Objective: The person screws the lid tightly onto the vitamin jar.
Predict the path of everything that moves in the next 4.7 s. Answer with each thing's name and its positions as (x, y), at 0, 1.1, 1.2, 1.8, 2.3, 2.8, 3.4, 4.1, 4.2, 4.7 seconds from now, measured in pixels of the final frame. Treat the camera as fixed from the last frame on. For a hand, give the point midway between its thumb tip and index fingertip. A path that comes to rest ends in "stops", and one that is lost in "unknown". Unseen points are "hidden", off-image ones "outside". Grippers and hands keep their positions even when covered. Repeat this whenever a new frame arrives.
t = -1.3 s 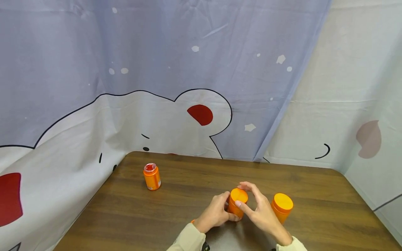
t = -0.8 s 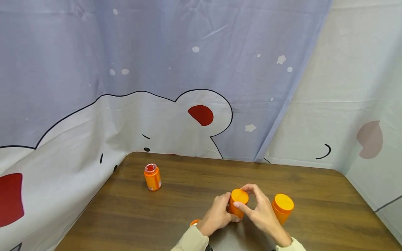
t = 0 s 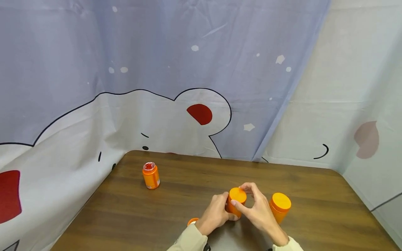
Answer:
small orange vitamin jar: (151, 176) (151, 174) (151, 174) (156, 177) (175, 190) (198, 202) (201, 204) stops
gray-topped lid with white liner: (193, 222) (193, 222) (193, 222) (193, 229) (202, 214) (210, 194) (206, 191) stops
left hand: (235, 208) (151, 171) (151, 172) (159, 175) (179, 189) (203, 204) (208, 205) stops
right hand: (236, 193) (190, 218) (187, 221) (189, 230) (193, 211) (205, 193) (204, 192) (203, 192) (203, 192) (203, 189)

